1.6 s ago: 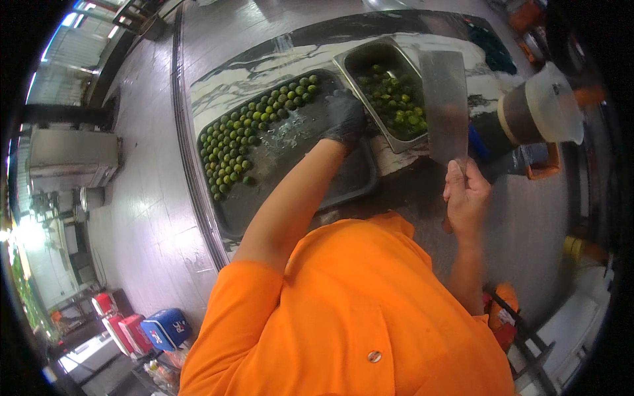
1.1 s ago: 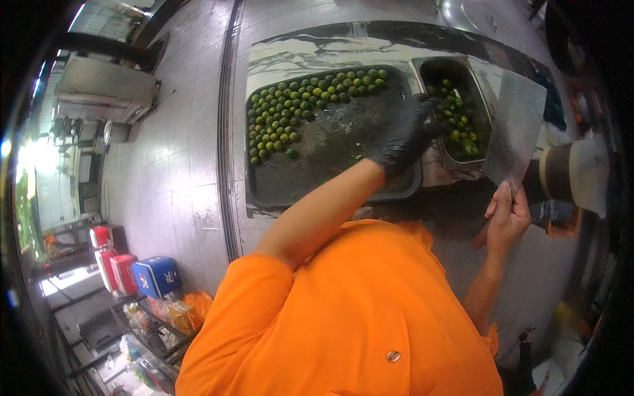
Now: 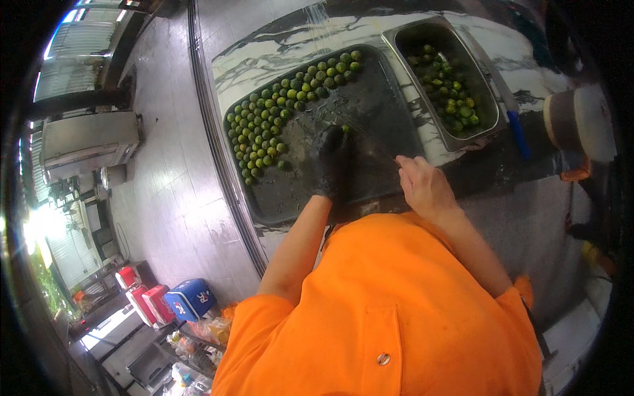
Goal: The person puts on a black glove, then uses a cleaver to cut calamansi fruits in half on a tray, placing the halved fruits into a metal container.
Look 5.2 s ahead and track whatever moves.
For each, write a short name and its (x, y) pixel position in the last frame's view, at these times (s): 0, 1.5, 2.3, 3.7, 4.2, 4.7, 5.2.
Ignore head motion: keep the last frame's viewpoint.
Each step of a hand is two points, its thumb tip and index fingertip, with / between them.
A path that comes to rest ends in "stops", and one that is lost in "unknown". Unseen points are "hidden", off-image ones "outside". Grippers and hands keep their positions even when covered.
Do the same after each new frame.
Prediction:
steel cleaver: (371, 145) (334, 136) (464, 84) (402, 130) (370, 141) (364, 145) (356, 142)
green calamansi fruit: (346, 130) (343, 134) (409, 100) hidden hidden hidden hidden
left hand: (346, 136)/(341, 130) (350, 147)/(344, 138) (398, 111)/(389, 96) (329, 131)/(327, 120) (347, 138)/(343, 129) (349, 138)/(345, 128) (351, 147)/(349, 139)
right hand: (403, 173)/(401, 158) (380, 166)/(378, 157) (481, 147)/(479, 153) (428, 172)/(428, 159) (402, 177)/(401, 164) (403, 185)/(401, 170) (401, 181)/(397, 164)

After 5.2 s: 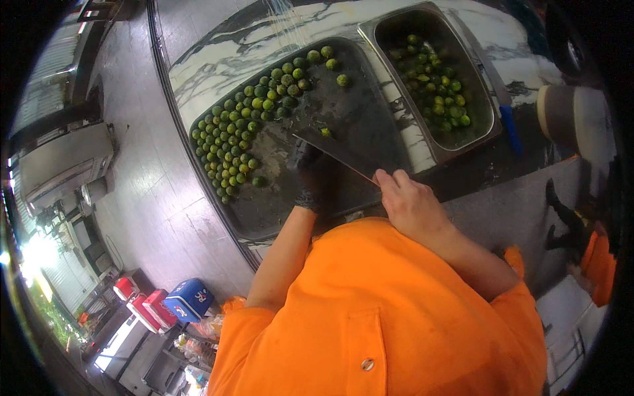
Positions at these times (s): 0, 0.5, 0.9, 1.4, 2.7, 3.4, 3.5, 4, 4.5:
steel cleaver: (335, 152) (330, 148) (302, 128) (452, 112) (357, 142) (351, 155) (351, 156) (307, 132) (305, 127)
green calamansi fruit: (325, 132) (327, 132) (323, 129) (399, 104) hidden hidden hidden hidden hidden
green calamansi fruit: (332, 64) (332, 64) (332, 64) (332, 64) (330, 124) (331, 130) stops
left hand: (329, 150)/(327, 141) (330, 150)/(325, 138) (333, 148)/(328, 132) (370, 117)/(365, 101) (332, 135)/(327, 126) (334, 144)/(331, 134) (338, 146)/(334, 134) (335, 150)/(330, 141) (332, 152)/(333, 141)
right hand: (386, 193)/(381, 174) (379, 185)/(377, 171) (348, 163)/(348, 151) (465, 189)/(460, 181) (391, 181)/(391, 167) (398, 197)/(394, 178) (397, 195)/(394, 176) (359, 169)/(355, 152) (357, 162)/(353, 149)

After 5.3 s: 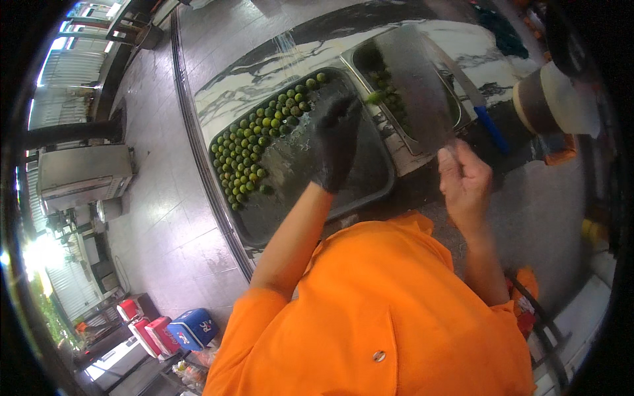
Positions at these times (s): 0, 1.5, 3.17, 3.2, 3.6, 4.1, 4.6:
steel cleaver: (418, 91) (372, 128) (324, 152) (332, 154) (315, 142) (324, 142) (369, 117)
green calamansi fruit: hidden (314, 138) (330, 151) (331, 151) (326, 149) (328, 146) (344, 120)
left hand: (353, 108)/(351, 100) (317, 143)/(314, 133) (335, 161)/(329, 150) (335, 161)/(328, 149) (335, 162)/(329, 151) (332, 154)/(329, 147) (344, 130)/(339, 123)
right hand: (442, 155)/(438, 147) (411, 179)/(408, 172) (369, 181)/(368, 174) (375, 185)/(374, 178) (360, 175)/(361, 171) (359, 171)/(362, 168) (405, 164)/(403, 155)

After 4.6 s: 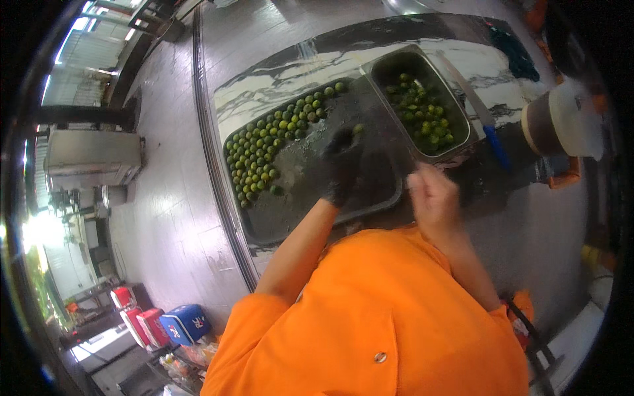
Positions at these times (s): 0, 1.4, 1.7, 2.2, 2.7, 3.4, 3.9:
steel cleaver: (384, 129) (374, 148) (374, 147) (375, 145) (378, 146) (376, 152) (374, 153)
left hand: (359, 140)/(354, 132) (329, 153)/(332, 143) (331, 154)/(329, 138) (322, 157)/(326, 144) (331, 159)/(329, 142) stops
right hand: (414, 176)/(413, 167) (401, 187)/(399, 176) (402, 182)/(401, 171) stops

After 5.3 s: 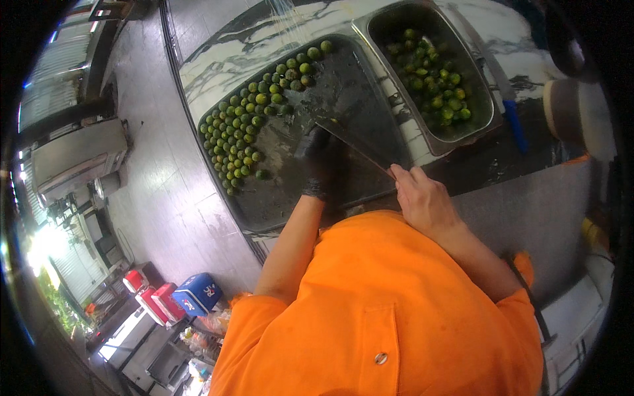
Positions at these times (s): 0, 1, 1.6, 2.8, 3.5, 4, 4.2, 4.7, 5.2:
steel cleaver: (355, 146) (347, 141) (333, 128) (420, 117) (424, 134) (387, 142) (366, 129) (356, 143) (350, 144)
green calamansi fruit: hidden hidden hidden hidden hidden (325, 112) (338, 119) (339, 123) (341, 126)
left hand: (341, 135)/(336, 127) (342, 144)/(334, 129) (343, 129)/(336, 121) (299, 80)/(295, 74) (292, 78)/(292, 65) (321, 121)/(319, 110) (337, 126)/(334, 117) (342, 134)/(340, 126) (341, 140)/(338, 133)
right hand: (399, 188)/(397, 166) (399, 183)/(392, 160) (380, 165)/(380, 153) (463, 181)/(459, 160) (446, 206)/(445, 186) (418, 187)/(417, 168) (402, 172)/(399, 156) (400, 188)/(398, 166) (398, 188)/(395, 168)

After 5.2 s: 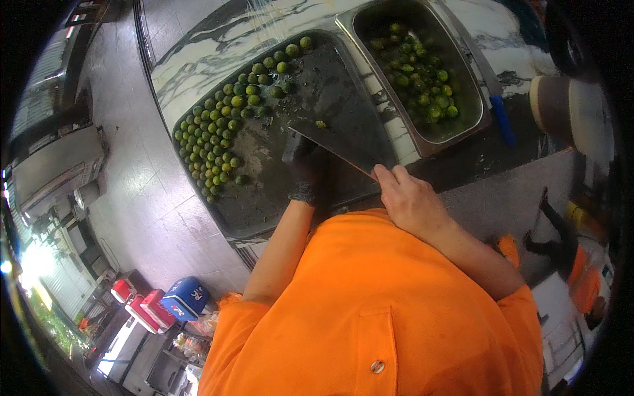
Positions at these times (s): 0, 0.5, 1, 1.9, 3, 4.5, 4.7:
steel cleaver: (333, 146) (324, 138) (371, 128) (404, 143) (343, 140) (303, 112) (372, 121)
green calamansi fruit: (321, 125) (322, 124) (332, 110) hidden hidden hidden hidden
left hand: (322, 139)/(319, 132) (326, 136)/(320, 126) (328, 123)/(325, 116) (318, 127)/(312, 114) (322, 128)/(318, 121) (320, 129)/(314, 124) (324, 126)/(318, 118)
right hand: (384, 190)/(380, 169) (376, 176)/(375, 167) (407, 182)/(405, 159) (434, 205)/(434, 185) (386, 183)/(385, 163) (351, 143)/(348, 132) (408, 161)/(406, 148)

